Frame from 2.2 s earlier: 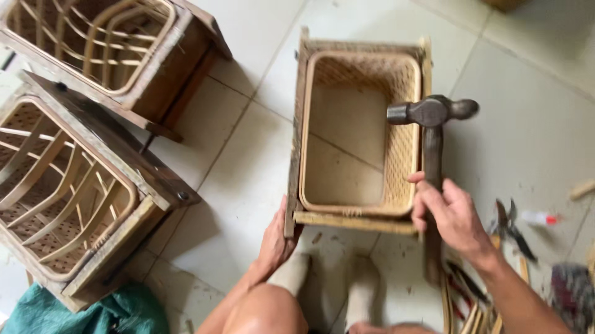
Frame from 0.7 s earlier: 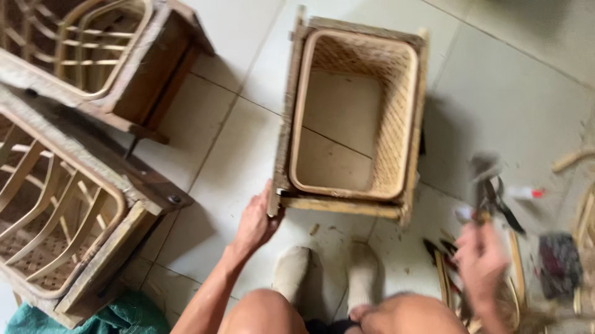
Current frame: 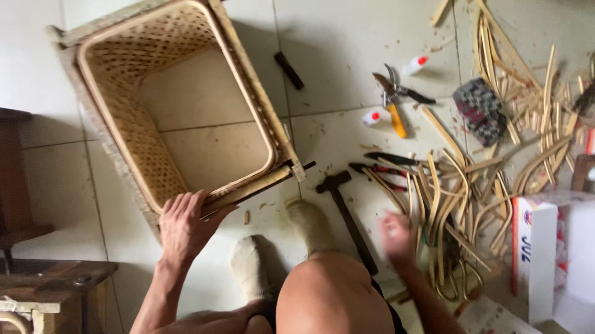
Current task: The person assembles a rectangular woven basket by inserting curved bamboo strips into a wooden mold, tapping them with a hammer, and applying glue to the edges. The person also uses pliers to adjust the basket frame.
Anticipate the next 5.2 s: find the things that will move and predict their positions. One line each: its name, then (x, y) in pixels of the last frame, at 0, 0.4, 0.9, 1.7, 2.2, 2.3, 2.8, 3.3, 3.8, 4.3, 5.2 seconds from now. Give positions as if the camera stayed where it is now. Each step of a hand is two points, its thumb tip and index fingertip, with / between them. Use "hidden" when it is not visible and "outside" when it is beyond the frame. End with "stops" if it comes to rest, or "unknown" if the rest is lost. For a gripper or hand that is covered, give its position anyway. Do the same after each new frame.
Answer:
wooden mold with pale yellow edges: (181, 116) (178, 113) (183, 112) (199, 118) (199, 113) (200, 119) (199, 116) (195, 124) (204, 134) stops
bottomless woven bamboo basket: (178, 107) (175, 106) (183, 113) (183, 113) (183, 113) (183, 113) (183, 113) (183, 113) (174, 138) (121, 142) outside
wooden-handled knife: (409, 162) (406, 158) (423, 159) outside outside (236, 13) (286, 42) (280, 113) stops
left hand: (231, 208)/(207, 193) (222, 202)/(207, 202) (190, 188)/(168, 170) (124, 125)/(88, 95) (121, 120)/(88, 93) (124, 125)/(90, 94) (127, 125)/(91, 99) (149, 189)/(119, 171) (149, 206)/(124, 183) (131, 229)/(90, 204) outside
right hand: (382, 220)/(385, 212) (410, 172)/(410, 162) (415, 159)/(419, 154) outside (217, 2)/(219, 2) (221, 13)/(215, 2) (286, 38)/(295, 40) (274, 147)/(277, 105) (265, 148)/(262, 114) (280, 148)/(273, 103) (321, 170)/(321, 149)

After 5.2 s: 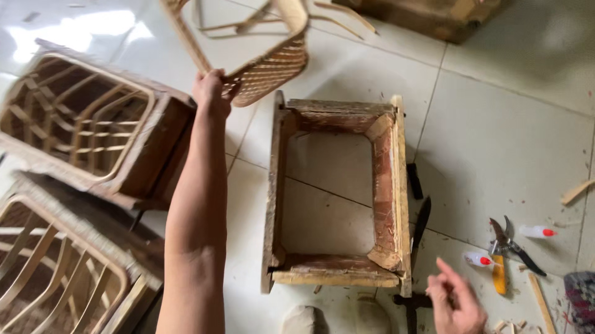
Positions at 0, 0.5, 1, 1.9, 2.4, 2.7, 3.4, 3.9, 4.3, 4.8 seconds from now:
wooden mold with pale yellow edges: (337, 193) (337, 193) (331, 194) (322, 204) (329, 185) (323, 182) (336, 186) (337, 199) (337, 191) (334, 194)
bottomless woven bamboo basket: (246, 42) (269, 29) stops
left hand: (222, 73)/(216, 70) (256, 96)/(256, 97) (284, 181)/(268, 156) (278, 114)/(265, 103) (274, 287)/(268, 267) (276, 276)/(271, 267) (239, 213)/(232, 194) (295, 150)/(267, 120) (291, 123)/(284, 103) (253, 132)/(244, 124)
right hand: (431, 283)/(439, 263) (419, 237)/(437, 217) (375, 180)/(390, 168) (376, 193)/(374, 195) (388, 296)/(398, 277) (379, 285)/(393, 281) (425, 219)/(419, 206) (396, 193)/(398, 192) (377, 200)/(383, 192) (387, 151)/(398, 143)

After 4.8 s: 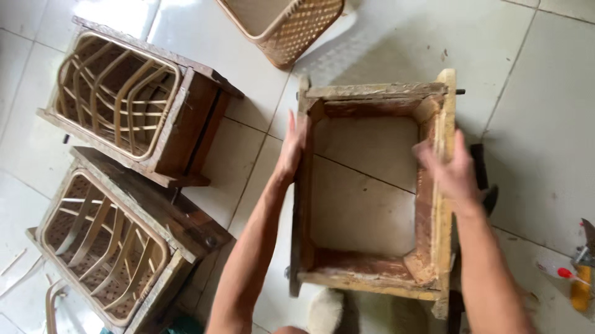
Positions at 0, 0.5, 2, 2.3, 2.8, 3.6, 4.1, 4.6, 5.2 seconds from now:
wooden mold with pale yellow edges: (375, 190) (371, 186) (347, 200) (344, 202) (341, 195) (349, 176) (348, 180) (342, 173) (342, 176)
left hand: (280, 119)/(274, 105) (271, 117)/(272, 108) (302, 88)/(301, 99) (302, 88)/(304, 97) (300, 86)/(302, 93) (293, 259)/(293, 254) (296, 262)/(298, 257) stops
right hand: (449, 144)/(466, 128) (479, 139)/(457, 141) (433, 113)/(425, 106) (435, 117)/(431, 104) (430, 115)/(429, 108) (411, 300)/(408, 294) (410, 300)/(407, 291) stops

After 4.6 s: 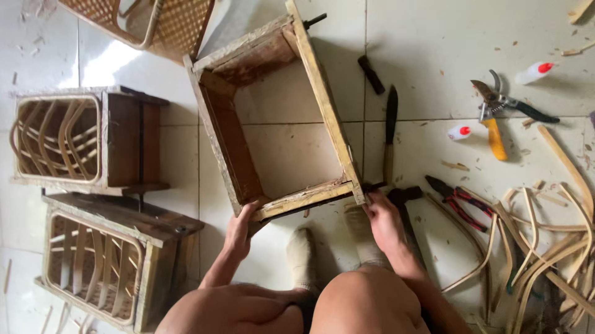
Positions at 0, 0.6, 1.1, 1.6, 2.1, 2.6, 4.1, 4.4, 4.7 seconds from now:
wooden mold with pale yellow edges: (274, 119) (278, 122) (272, 117) (277, 119) (281, 129) (285, 135) (291, 128) stops
dark metal socket wrench: (371, 74) (371, 74) (371, 74) (371, 74) (376, 75) (362, 15) (343, 29) stops
left hand: (253, 206)/(260, 205) (255, 204)/(260, 202) (252, 203)/(259, 202) (254, 202)/(258, 204) (239, 200)/(232, 194) (197, 72)/(203, 86) (218, 60)/(229, 69) stops
right hand: (379, 209)/(373, 200) (382, 206)/(377, 199) (384, 202)/(380, 192) (393, 196)/(392, 181) (374, 87)/(385, 76) (368, 24)/(366, 12) (344, 46)/(353, 44) (341, 27)/(344, 21) (341, 32)/(341, 26)

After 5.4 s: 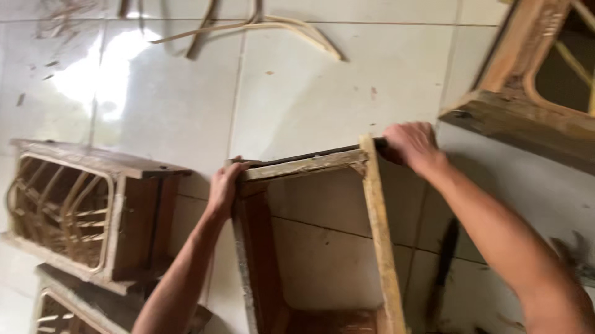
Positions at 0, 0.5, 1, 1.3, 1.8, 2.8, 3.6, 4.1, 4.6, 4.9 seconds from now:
wooden mold with pale yellow edges: (316, 246) (311, 243) (310, 240) (309, 241) (311, 241) (304, 233) (313, 207) (329, 213) (326, 201) (321, 195)
dark metal socket wrench: (384, 144) (382, 139) (380, 139) (381, 138) (377, 142) (466, 315) outside (443, 327) (427, 303) (427, 280)
left hand: (240, 163)/(247, 162) (238, 164)/(241, 159) (238, 161)/(243, 161) (237, 161)/(241, 157) (237, 158)/(249, 157) (228, 187)/(229, 206) outside/(274, 333) outside/(276, 332) (268, 299)/(264, 289) (271, 296)/(266, 287)
right hand: (381, 138)/(390, 142) (381, 148)/(396, 144) (391, 135)/(394, 141) (381, 146)/(392, 141) (372, 145)/(388, 145) (465, 318)/(464, 295) outside/(427, 322) (442, 322)/(442, 300) (426, 289)/(426, 284) (418, 300)/(426, 285)

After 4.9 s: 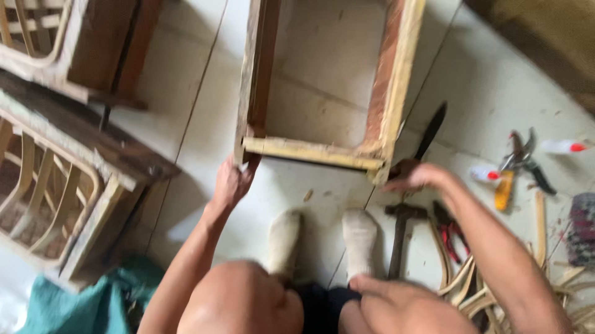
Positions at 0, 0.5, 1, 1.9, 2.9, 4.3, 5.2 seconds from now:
wooden mold with pale yellow edges: (325, 79) (323, 71) (307, 65) (327, 67) (322, 77) (314, 68) (318, 65)
dark metal socket wrench: (396, 173) (392, 175) (377, 175) (393, 175) (384, 188) (378, 183) (446, 207)
right hand: (381, 193)/(387, 185) (380, 182)/(389, 168) (374, 177)/(390, 177) (382, 181)/(387, 170) (373, 190)/(383, 179) (374, 186)/(385, 184) (435, 211)/(448, 205)

